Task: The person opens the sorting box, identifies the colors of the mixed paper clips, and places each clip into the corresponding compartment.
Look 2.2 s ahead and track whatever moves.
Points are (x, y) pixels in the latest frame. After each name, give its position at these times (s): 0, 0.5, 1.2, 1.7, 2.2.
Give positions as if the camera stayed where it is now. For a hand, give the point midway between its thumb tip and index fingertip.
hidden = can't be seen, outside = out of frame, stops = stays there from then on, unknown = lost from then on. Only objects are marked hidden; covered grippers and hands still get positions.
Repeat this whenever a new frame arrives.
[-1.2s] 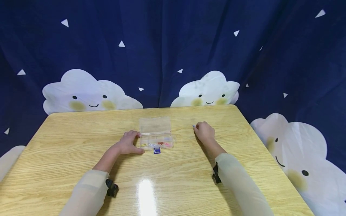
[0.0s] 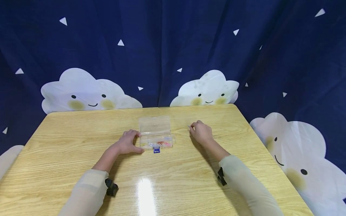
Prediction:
small pale paper clip: (189, 127) (183, 127) (175, 129) (171, 131) (168, 132)
right hand: (192, 128) (186, 129) (179, 130) (175, 132) (172, 133)

